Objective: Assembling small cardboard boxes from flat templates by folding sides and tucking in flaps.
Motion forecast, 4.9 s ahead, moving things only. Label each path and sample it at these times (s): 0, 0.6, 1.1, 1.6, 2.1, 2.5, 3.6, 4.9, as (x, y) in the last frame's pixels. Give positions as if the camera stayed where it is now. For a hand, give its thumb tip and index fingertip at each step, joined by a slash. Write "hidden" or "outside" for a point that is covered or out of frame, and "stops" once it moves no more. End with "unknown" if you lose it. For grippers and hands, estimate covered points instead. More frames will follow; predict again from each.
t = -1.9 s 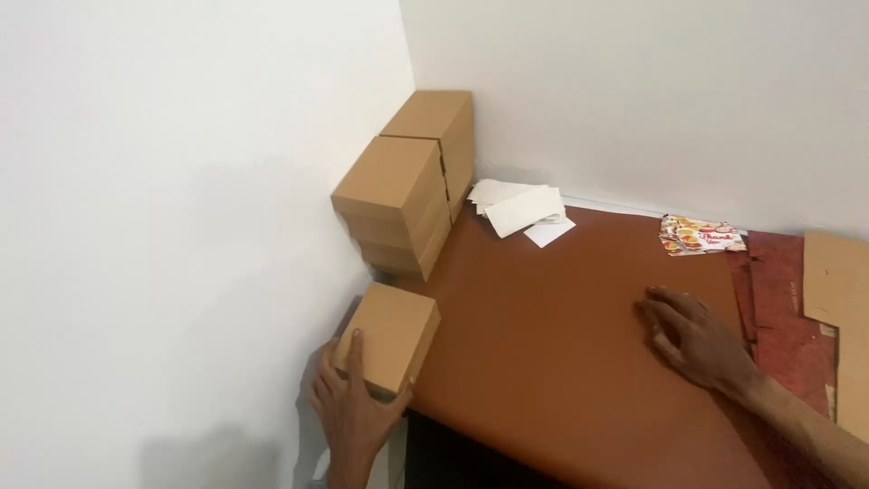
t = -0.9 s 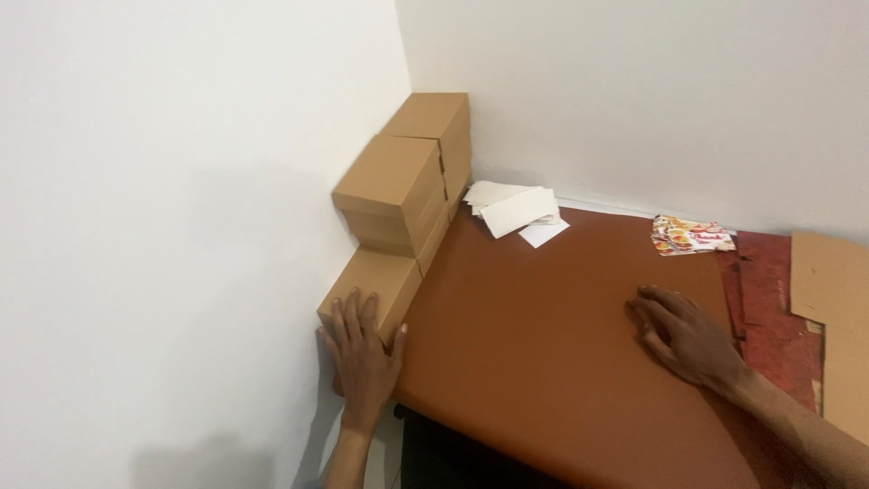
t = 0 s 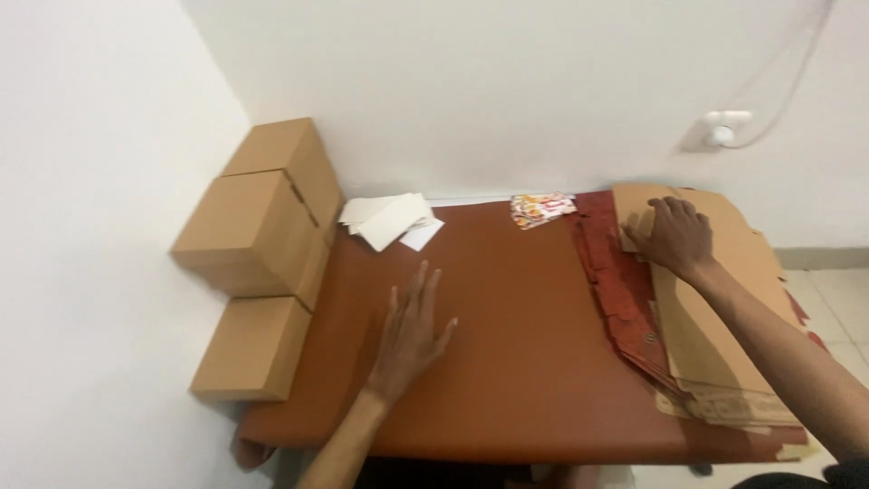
flat cardboard box template: (709, 292) (689, 285) (683, 276) (721, 251) (738, 159) (690, 187) (485, 251) (486, 253)
left hand: (456, 319)/(438, 270) (520, 291)/(511, 263) (516, 288)/(510, 265) (516, 289)/(509, 264) (516, 290)/(509, 262) (501, 260)/(493, 233) (456, 255)/(429, 232) (458, 280)/(442, 238)
right hand: (620, 227)/(649, 202) (594, 237)/(616, 224) (634, 208)/(638, 201) (705, 144)/(716, 140) (822, 59)/(825, 69) (776, 71)/(772, 82) (518, 259)/(541, 197) (523, 258)/(531, 220)

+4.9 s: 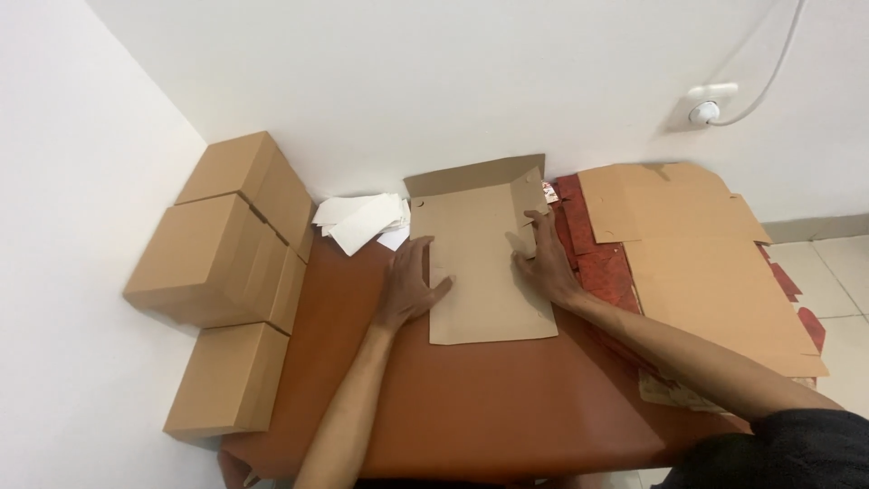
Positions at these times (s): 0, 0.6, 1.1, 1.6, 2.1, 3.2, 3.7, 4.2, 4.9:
left hand: (450, 282)/(433, 238) (463, 292)/(440, 253) (463, 293)/(437, 251) (453, 300)/(457, 277) (459, 332)/(458, 288) (459, 331)/(459, 288) (460, 329)/(463, 291) (459, 331)/(461, 298) (459, 329)/(461, 298)
right hand: (519, 256)/(526, 216) (530, 271)/(527, 254) (549, 271)/(537, 253) (521, 293)/(516, 289) (525, 323)/(513, 283) (528, 325)/(518, 291) stops

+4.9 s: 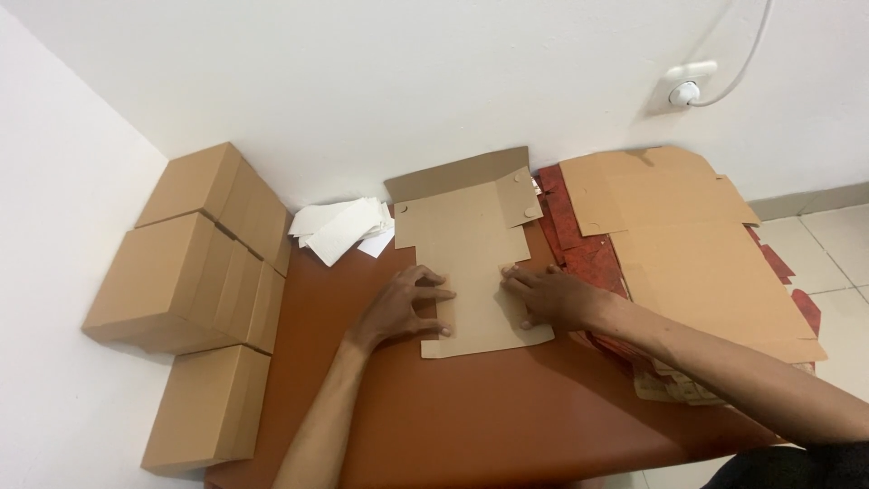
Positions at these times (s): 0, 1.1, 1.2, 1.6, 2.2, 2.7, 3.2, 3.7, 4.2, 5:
left hand: (450, 334)/(450, 302) (449, 338)/(450, 302) (450, 336)/(451, 301) (450, 318)/(444, 298) (439, 318)/(439, 306) (424, 369)/(444, 302) (449, 353)/(442, 305) (451, 351)/(443, 304) (450, 351)/(442, 304) (454, 353)/(456, 324)
right hand: (524, 327)/(507, 288) (523, 328)/(505, 287) (523, 328)/(505, 286) (523, 327)/(492, 294) (540, 307)/(532, 289) (558, 332)/(533, 292) (564, 332)/(529, 289) (559, 332)/(530, 292) (554, 334)/(528, 285) (518, 336)/(510, 305)

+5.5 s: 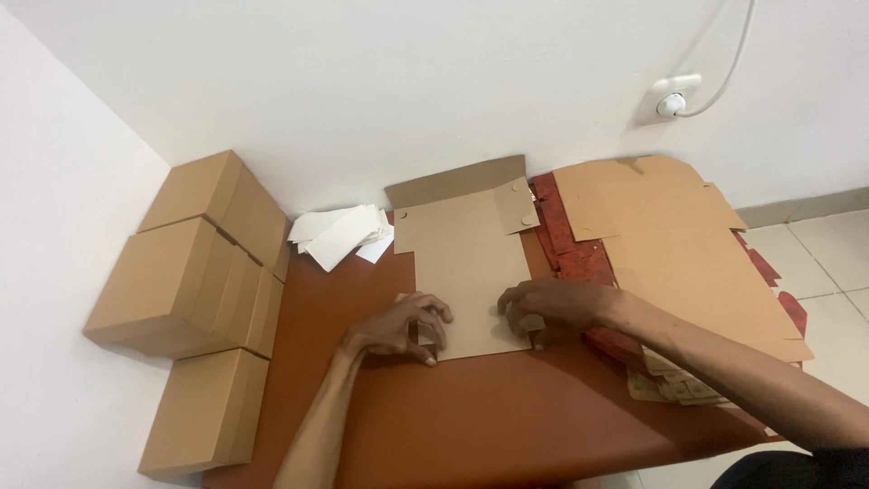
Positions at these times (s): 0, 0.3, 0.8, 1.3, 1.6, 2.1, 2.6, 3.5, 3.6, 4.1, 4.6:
left hand: (436, 370)/(443, 350) (438, 362)/(424, 347) (451, 337)/(428, 327) (478, 331)/(444, 329) (466, 336)/(443, 327) (469, 333)/(431, 275) (469, 336)/(446, 270) (464, 319)/(457, 274) (460, 320)/(454, 275) (412, 288)/(415, 284) (448, 325)/(449, 322)
right hand: (538, 347)/(523, 340) (534, 344)/(542, 335) (517, 322)/(505, 301) (487, 326)/(498, 309) (495, 329)/(500, 312) (499, 295)/(507, 237) (495, 297)/(490, 238) (492, 298)/(488, 253) (490, 297)/(487, 254) (508, 274)/(513, 261) (522, 250)/(509, 267)

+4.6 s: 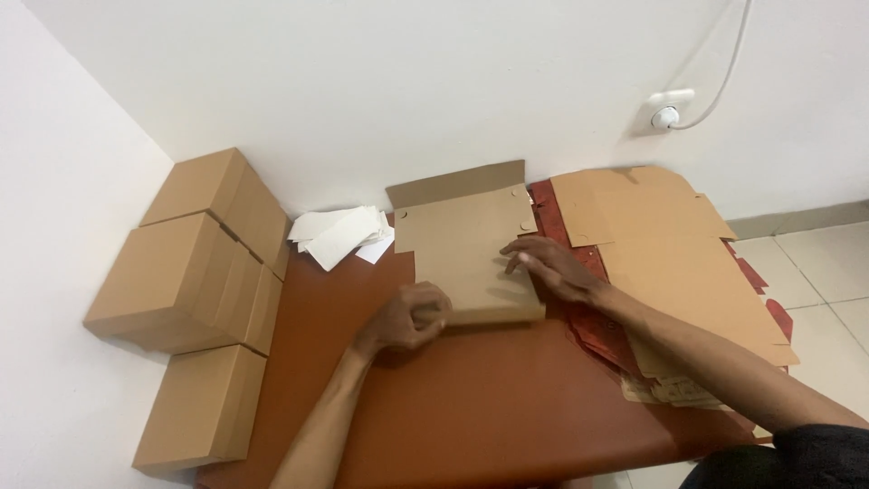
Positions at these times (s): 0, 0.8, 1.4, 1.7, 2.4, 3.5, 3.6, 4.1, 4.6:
flat cardboard box template: (467, 249) (457, 237) (473, 260) (474, 283) (468, 296) stops
left hand: (446, 324)/(447, 321) (416, 278)/(404, 262) (435, 291)/(411, 253) (426, 285)/(410, 284) (425, 297)/(404, 309) (435, 326)/(405, 304) (435, 335)/(406, 304) (440, 349)/(410, 301) (440, 307)/(410, 274)
right hand: (520, 252)/(507, 269) (510, 275)/(519, 278) (525, 246)/(521, 220) (507, 275)/(499, 246) (499, 319)/(493, 283) (483, 324)/(475, 277) (482, 329)/(475, 277) (476, 347)/(475, 279) (484, 325)/(475, 278)

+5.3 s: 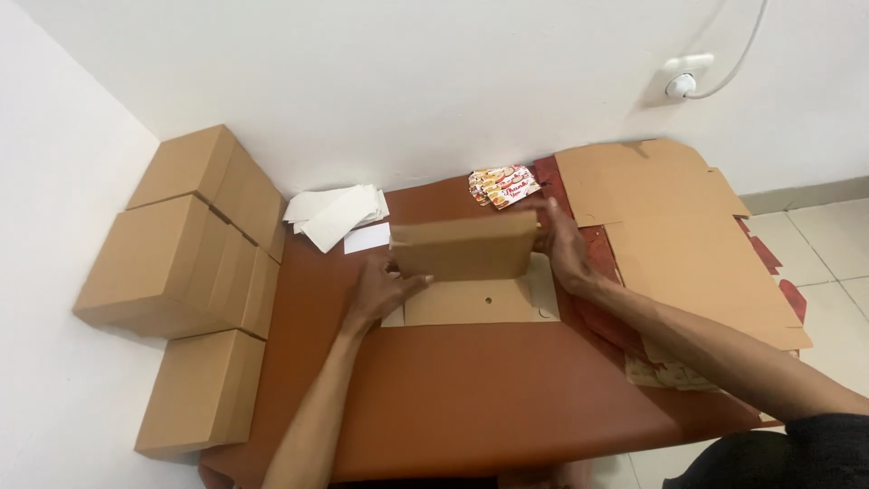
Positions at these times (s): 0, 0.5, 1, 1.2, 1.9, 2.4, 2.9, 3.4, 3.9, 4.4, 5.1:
flat cardboard box template: (468, 265) (471, 307) (474, 313) (473, 312) (456, 322) (464, 329) (453, 345) (453, 341) (445, 320) (453, 312) (459, 301)
left hand: (431, 284)/(424, 261) (407, 320)/(437, 327) (462, 317)/(455, 299) (465, 317)/(463, 291) (432, 300)/(426, 265) (441, 297)/(433, 274) (459, 336)/(464, 290) (443, 344)/(480, 301) (429, 278)/(432, 267) (441, 265)/(444, 254) (427, 275)/(428, 268)
right hand: (553, 195)/(517, 198) (496, 326)/(481, 300) (489, 313)/(485, 308) (486, 307)/(475, 267) (487, 329)/(492, 301) (478, 312)/(464, 285) (488, 306)/(491, 297) (499, 278)/(494, 268) (496, 282)/(501, 266) (491, 285)/(491, 272) (509, 269)/(500, 265)

